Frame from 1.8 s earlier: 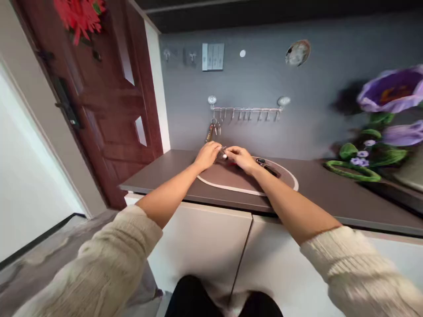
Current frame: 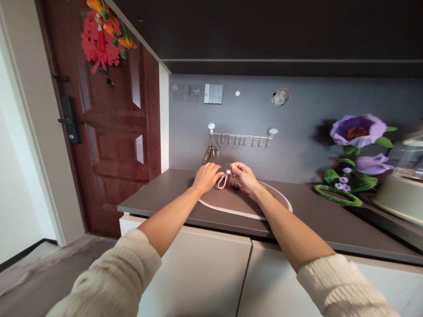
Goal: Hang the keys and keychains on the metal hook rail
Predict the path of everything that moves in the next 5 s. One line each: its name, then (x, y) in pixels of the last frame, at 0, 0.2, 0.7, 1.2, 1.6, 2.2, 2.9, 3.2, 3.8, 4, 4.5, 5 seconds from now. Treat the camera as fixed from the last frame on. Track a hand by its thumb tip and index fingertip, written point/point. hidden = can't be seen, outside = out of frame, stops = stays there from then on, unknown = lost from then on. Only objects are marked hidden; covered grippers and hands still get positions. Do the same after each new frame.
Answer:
keychain with pink loop strap: (224, 180) (224, 180) (223, 162) (219, 150) (219, 150) (220, 152) stops
left hand: (222, 173)/(221, 169) (220, 170)/(219, 170) (216, 171)/(215, 175) (216, 171)/(216, 175) (216, 171)/(216, 175) (215, 172)/(215, 175) (215, 171)/(214, 175) (214, 171)/(214, 176) (215, 173)/(214, 176) stops
right hand: (232, 166)/(231, 168) (232, 165)/(232, 168) (228, 148)/(230, 151) (227, 138)/(226, 140) (226, 140)/(224, 141) (227, 142)/(226, 142) (228, 146)/(226, 143) (229, 148)/(227, 144) (226, 172)/(226, 173) (225, 177)/(225, 176) (225, 178)/(224, 178) (222, 174)/(219, 173)

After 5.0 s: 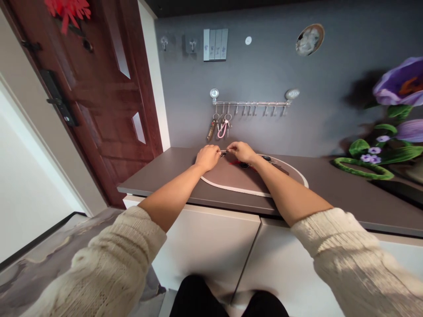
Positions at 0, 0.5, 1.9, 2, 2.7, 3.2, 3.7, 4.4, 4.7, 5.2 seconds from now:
small black-headed key: (225, 152) (223, 152) (233, 141) (236, 136) (240, 117) (238, 120) stops
left hand: (219, 152)/(220, 154) (220, 147)/(221, 151) (223, 150)/(223, 153) (223, 151)/(223, 154) (223, 151)/(224, 154) (222, 151)/(223, 155) (222, 151)/(223, 154) (221, 152)/(222, 155) (223, 153)/(224, 154) (239, 151)/(240, 151)
right hand: (229, 151)/(226, 150) (224, 148)/(220, 149) (234, 137)/(235, 140) (238, 133)/(238, 136) (243, 112)/(242, 112) (239, 117)/(240, 116) (240, 118)/(240, 120) (246, 126)/(246, 127) (250, 138)/(249, 140) (257, 154)/(253, 154)

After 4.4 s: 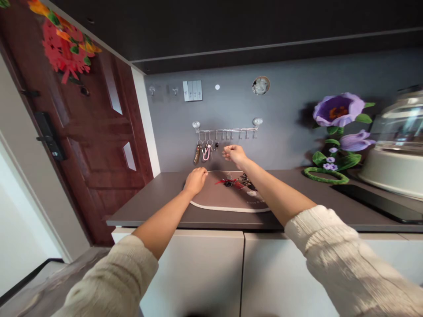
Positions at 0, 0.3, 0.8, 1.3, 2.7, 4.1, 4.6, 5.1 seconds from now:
small silver key: hidden hidden hidden (231, 176) (231, 166) (224, 144) stops
left hand: (206, 174)/(207, 175) (207, 174)/(209, 174) (222, 170)/(223, 170) (228, 175)/(228, 176) (228, 165)/(230, 166) (216, 165)/(218, 166) stops
right hand: (224, 149)/(224, 150) (228, 159)/(228, 160) (238, 172)/(235, 171) (237, 176)/(235, 175) (233, 166)/(232, 167) (227, 139)/(225, 140) (227, 143)/(226, 143) (227, 145)/(225, 146)

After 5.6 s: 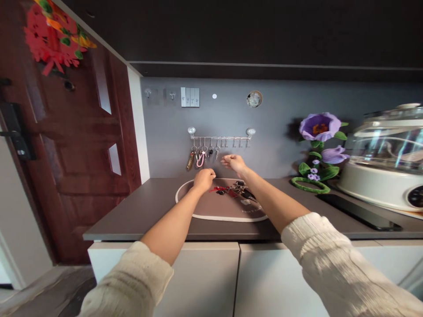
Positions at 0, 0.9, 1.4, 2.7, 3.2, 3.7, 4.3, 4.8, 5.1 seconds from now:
black-headed key on ring: hidden (225, 188) (224, 187) (223, 183) (226, 179) (226, 158) (223, 149) stops
left hand: (214, 176)/(216, 178) (221, 192)/(224, 192) (219, 186)/(221, 188) (223, 179)/(221, 179) (220, 177)/(221, 181) (218, 181)/(219, 185) stops
right hand: (225, 157)/(223, 159) (229, 183)/(226, 183) (226, 184)/(224, 184) (223, 179)/(224, 181) (226, 173)/(228, 175) (228, 154)/(228, 155) (226, 144)/(224, 146) (225, 147)/(223, 148) (226, 148)/(223, 150)

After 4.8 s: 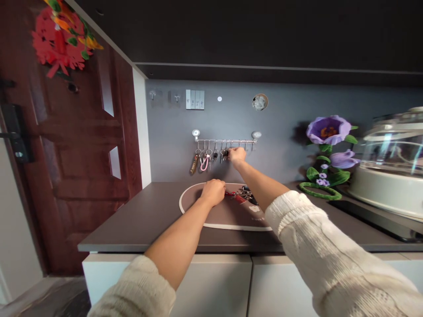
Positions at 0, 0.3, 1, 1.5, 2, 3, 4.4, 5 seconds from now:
left hand: (224, 187)/(223, 190) (224, 187)/(223, 190) (223, 187)/(222, 190) (225, 187)/(222, 191) (227, 188)/(223, 194) (224, 193)/(225, 194) (226, 179)/(227, 180) (229, 176)/(228, 178)
right hand: (230, 150)/(227, 151) (230, 152)/(228, 154) (233, 157)/(231, 158) (236, 169)/(234, 172) (240, 185)/(239, 188) (238, 191)/(233, 191) (233, 189)/(231, 190) (230, 190)/(229, 192)

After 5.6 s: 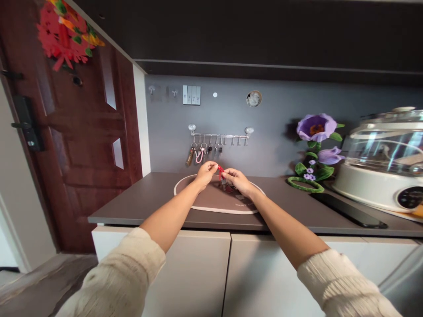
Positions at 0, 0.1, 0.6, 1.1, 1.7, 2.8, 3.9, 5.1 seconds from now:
keys with red strap: (221, 174) (222, 173) (229, 162) (229, 152) (225, 150) (224, 155) stops
left hand: (218, 165)/(218, 166) (218, 165)/(218, 166) (217, 168)/(218, 171) (217, 172)/(217, 177) (216, 172)/(217, 177) (219, 175)/(219, 179) (223, 181)/(223, 183) (226, 181)/(228, 182)
right hand: (222, 173)/(222, 176) (224, 171)/(223, 175) (229, 159)/(229, 163) (229, 146)/(229, 148) (225, 147)/(226, 149) (226, 158)/(226, 156) (238, 188)/(237, 188) (236, 176)/(237, 179)

